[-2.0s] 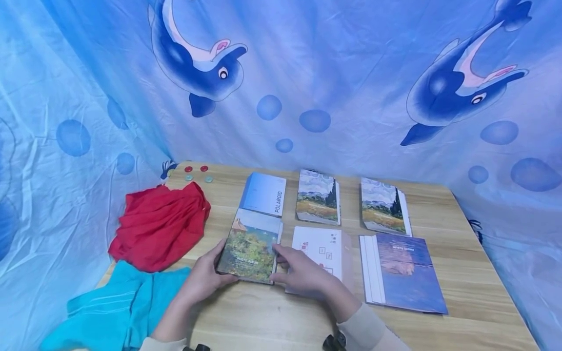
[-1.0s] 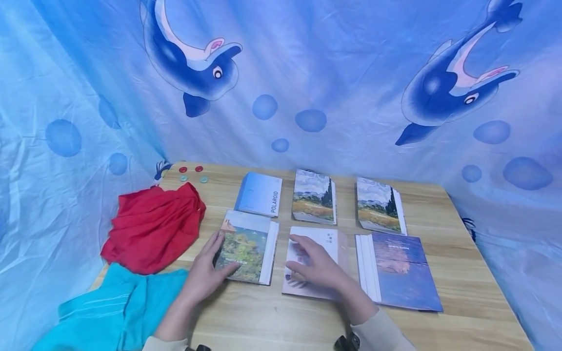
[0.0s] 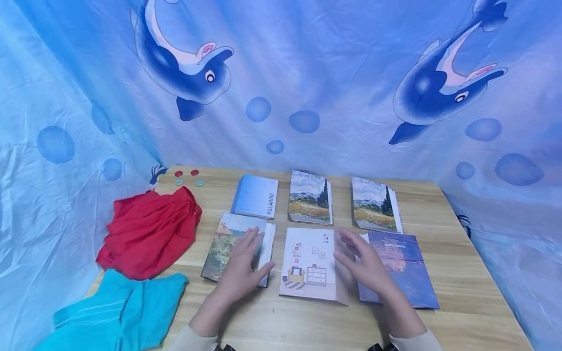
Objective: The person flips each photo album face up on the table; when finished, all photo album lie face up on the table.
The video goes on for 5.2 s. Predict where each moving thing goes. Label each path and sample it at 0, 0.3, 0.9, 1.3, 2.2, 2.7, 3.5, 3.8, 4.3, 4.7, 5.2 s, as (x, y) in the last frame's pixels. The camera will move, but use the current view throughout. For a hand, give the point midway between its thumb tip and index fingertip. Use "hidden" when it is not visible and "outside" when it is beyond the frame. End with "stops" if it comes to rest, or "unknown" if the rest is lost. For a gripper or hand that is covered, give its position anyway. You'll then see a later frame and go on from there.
white and pink illustrated photo album: (311, 263) (311, 263) (311, 263) (311, 263) (311, 265) (313, 264) (317, 261) (325, 259) (324, 258) (315, 257) (300, 258)
left hand: (263, 250) (286, 257) (315, 278) (313, 282) (313, 282) (313, 280) (309, 275) (313, 276) (314, 274) (306, 270) (294, 267)
right hand: (333, 243) (341, 247) (332, 254) (331, 256) (330, 255) (328, 254) (335, 243) (345, 238) (332, 240) (322, 244) (310, 252)

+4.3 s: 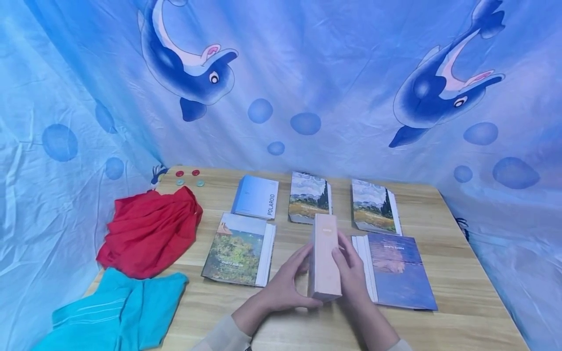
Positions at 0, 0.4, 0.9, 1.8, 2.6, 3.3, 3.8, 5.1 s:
white and pink illustrated photo album: (325, 258) (316, 256) (301, 257) (309, 259) (307, 261) stops
left hand: (314, 274) (307, 270) (294, 267) (292, 268) (289, 263) (305, 260) (329, 271) (381, 292)
right hand: (332, 241) (322, 245) (310, 252) (320, 254) (324, 256) (345, 255) (374, 256) (413, 262)

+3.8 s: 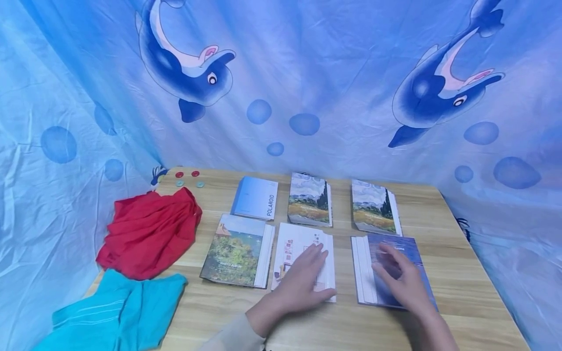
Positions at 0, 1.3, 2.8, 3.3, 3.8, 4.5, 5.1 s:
purple-blue photo album: (394, 272) (393, 271) (403, 267) (392, 266) (372, 264) (376, 266) (383, 274)
left hand: (327, 272) (380, 293) (391, 297) (389, 287) (378, 280) (369, 271) (368, 281)
right hand: (373, 257) (413, 262) unknown

